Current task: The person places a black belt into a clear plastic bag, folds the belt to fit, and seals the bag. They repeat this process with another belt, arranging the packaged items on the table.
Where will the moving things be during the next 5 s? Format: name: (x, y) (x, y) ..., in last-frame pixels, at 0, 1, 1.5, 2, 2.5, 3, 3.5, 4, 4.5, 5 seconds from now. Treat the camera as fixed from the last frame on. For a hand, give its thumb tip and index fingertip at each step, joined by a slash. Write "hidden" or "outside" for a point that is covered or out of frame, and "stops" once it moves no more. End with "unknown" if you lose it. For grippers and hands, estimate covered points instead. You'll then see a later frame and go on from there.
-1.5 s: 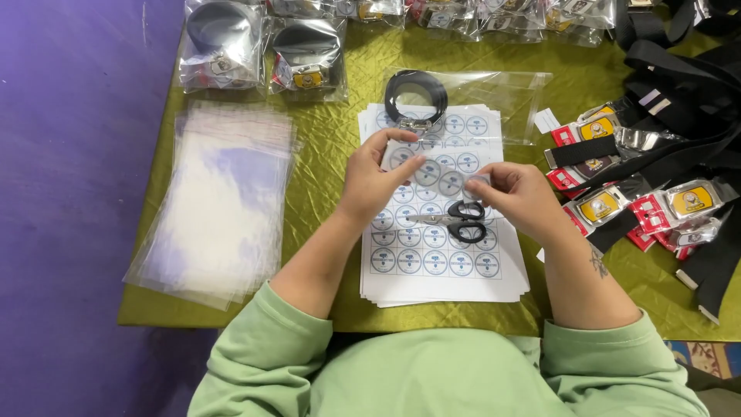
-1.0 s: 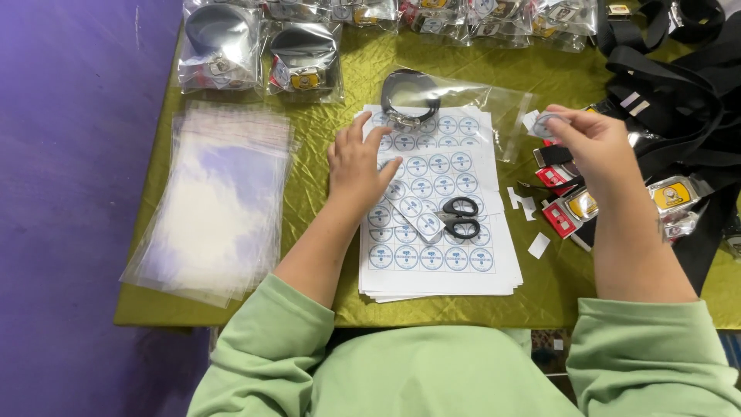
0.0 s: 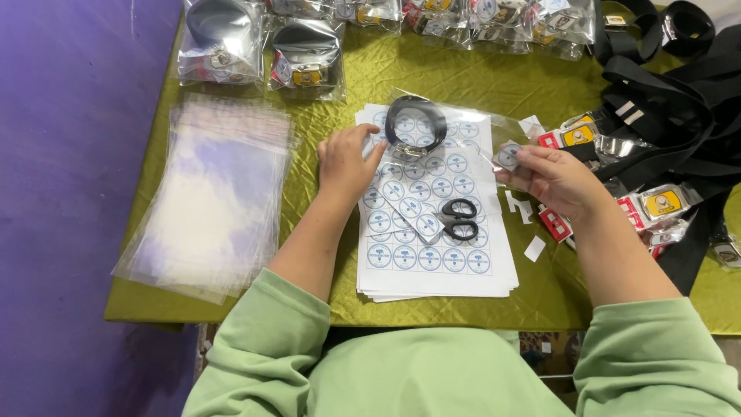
small blue logo label: (508, 154) (422, 151) (407, 155) (400, 155) (403, 153) (398, 153) stops
left hand: (383, 144)/(377, 133) (392, 163)/(383, 141) (390, 165)/(383, 142) (397, 168)/(385, 142) (399, 168)/(387, 141) (401, 170)/(388, 143) (402, 170)/(390, 131) stops
right hand: (516, 156)/(503, 149) (434, 149)/(426, 151) (425, 151)/(412, 157) (422, 152)/(411, 159) (423, 154)/(417, 156) (415, 157)/(412, 159) (421, 151)/(407, 154) (421, 162)/(403, 162) (429, 151)/(409, 151) (425, 161)/(408, 160)

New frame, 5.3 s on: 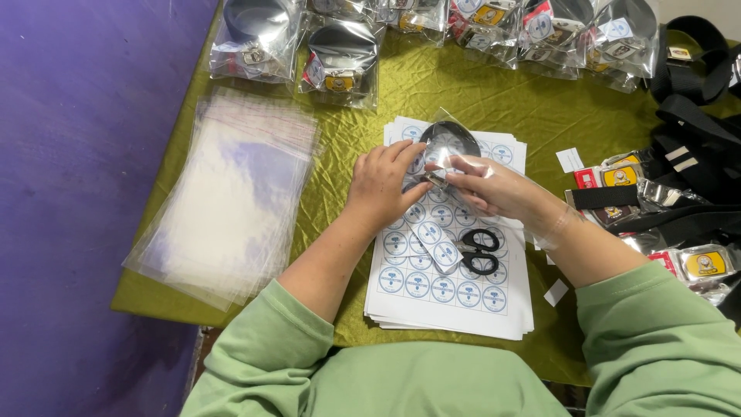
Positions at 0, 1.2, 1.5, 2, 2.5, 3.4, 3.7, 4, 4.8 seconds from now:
clear bag with coiled black belt: (456, 155) (463, 153) (457, 144) (461, 144) (449, 157) (447, 158) (447, 159) (451, 153) (482, 138)
small blue logo label: (417, 163) (427, 168) (430, 170) (431, 170) (464, 198) (460, 199) (459, 201) (460, 201) hidden
left hand: (427, 185)/(423, 145) (435, 184)/(431, 148) (448, 183)/(434, 150) (418, 173)/(409, 175) (463, 227)/(463, 223) (425, 122)/(420, 128) (428, 129)/(424, 130) (426, 119)/(423, 120) (448, 104)/(446, 102)
right hand: (449, 177)/(427, 168) (545, 196)/(521, 179) (640, 139)/(640, 112) (488, 193)/(485, 197) (500, 163)/(496, 170) (497, 157)/(505, 151) (494, 161)/(504, 153) (500, 160)/(513, 150) (539, 147)/(553, 139)

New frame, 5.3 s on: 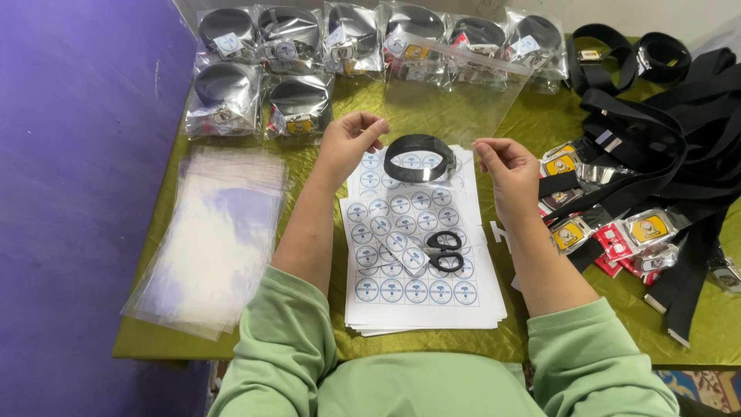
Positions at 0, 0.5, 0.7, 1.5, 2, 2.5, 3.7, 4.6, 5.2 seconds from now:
clear bag with coiled black belt: (424, 147) (425, 147) (423, 148) (416, 163) (408, 177) (446, 123) (439, 140) (435, 130) (308, 69)
small blue logo label: hidden hidden hidden hidden (433, 212) (448, 169) (420, 174) (419, 159) (289, 88)
left hand: (385, 124)/(385, 126) (385, 124)/(383, 129) (386, 121)/(384, 128) (377, 120)/(374, 135) (381, 113)/(377, 126) (418, 131)/(428, 123) (415, 139)/(409, 137) (396, 185)/(388, 165) (401, 194)/(391, 178)
right hand: (480, 145)/(481, 142) (481, 144)/(478, 145) (479, 146)/(479, 141) (475, 151)/(471, 142) (473, 151)/(471, 149) (517, 142)/(516, 140) (463, 155)/(464, 154) (458, 146)/(460, 141) (332, 78)/(334, 79)

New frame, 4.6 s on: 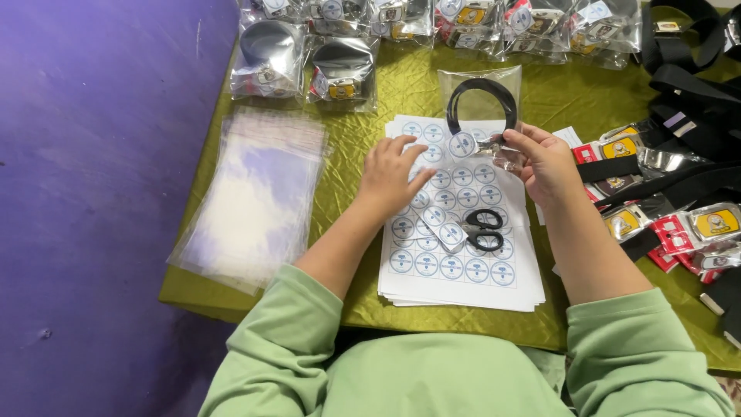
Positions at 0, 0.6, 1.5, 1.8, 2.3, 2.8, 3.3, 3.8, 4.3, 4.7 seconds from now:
clear bag with coiled black belt: (482, 114) (348, 38) (323, 56) (328, 57) (325, 56) (337, 68) stops
small blue logo label: (462, 145) (327, 57) (301, 73) (311, 67) (306, 68) (313, 77) stops
strip of blue logo labels: (439, 221) (439, 221) (439, 221) (439, 221) (439, 221) (439, 221) (435, 220) (432, 193) stops
small blue logo label: (567, 137) (567, 137) (567, 137) (567, 137) (567, 137) (567, 137) (567, 137) (547, 144) (531, 169) (488, 178)
left hand: (432, 170)/(425, 149) (437, 180)/(426, 162) (436, 183)/(427, 153) (434, 185)/(426, 160) (437, 184)/(428, 155) (432, 171)/(425, 143) (430, 229)/(435, 167) (428, 188)/(421, 161) (427, 182)/(418, 162) (433, 177)/(431, 162)
right hand: (504, 133)/(506, 128) (374, 51)/(375, 52) (323, 95)/(334, 38) (337, 94)/(331, 57) (324, 100)/(324, 54) (439, 85)/(441, 46) (604, 134)/(616, 104) (552, 173)/(544, 149) (533, 183)/(533, 173) (508, 181)/(501, 175)

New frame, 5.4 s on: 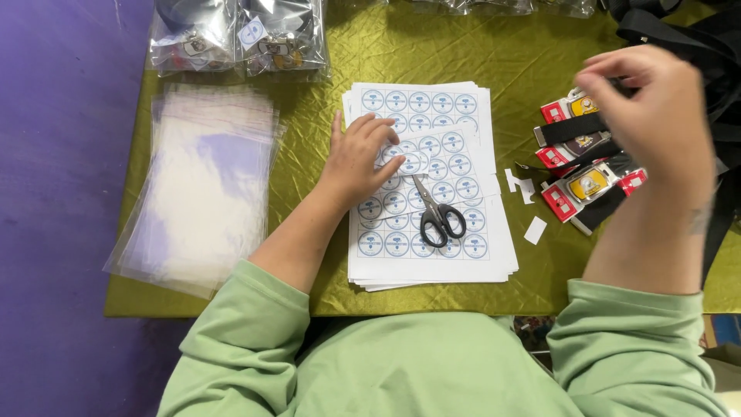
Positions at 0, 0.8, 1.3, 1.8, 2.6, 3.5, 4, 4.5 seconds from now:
black belt with buckle and red tag: hidden hidden (582, 49) (667, 49) (618, 23) (461, 107) (481, 75) (494, 76)
left hand: (404, 159)/(396, 150) (410, 166)/(407, 129) (519, 138)/(518, 88) (509, 130)/(518, 122) (495, 119)/(501, 107) (402, 44)/(388, 63) (379, 81)/(360, 89) (413, 107)/(412, 97)

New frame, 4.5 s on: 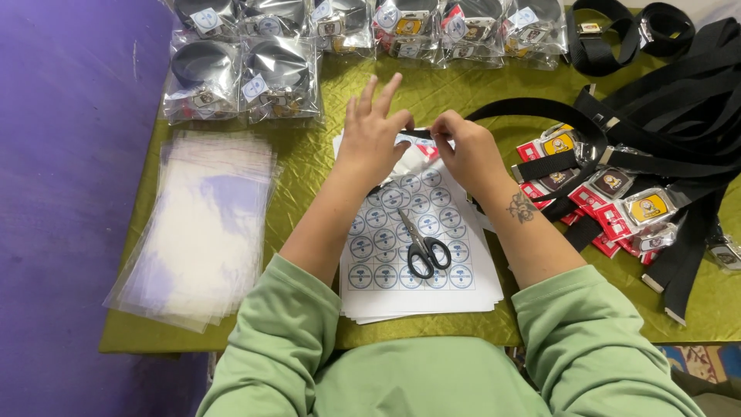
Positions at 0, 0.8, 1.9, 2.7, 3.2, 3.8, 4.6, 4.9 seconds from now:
black belt with buckle and red tag: (475, 115) (448, 67) (407, 80) (399, 84) stops
left hand: (405, 142)/(403, 133) (397, 149)/(394, 130) (390, 169)/(392, 157) (391, 176)/(402, 160) (405, 178)/(404, 151) (423, 170)/(421, 157) (420, 165)/(425, 160) (423, 164)/(425, 159)
right hand: (435, 136)/(435, 132) (501, 224)/(493, 200) (474, 140)/(477, 137) (495, 147)/(474, 134) (476, 147)/(477, 139) (452, 152)/(441, 144) (442, 153)/(437, 147) (445, 153)/(450, 139)

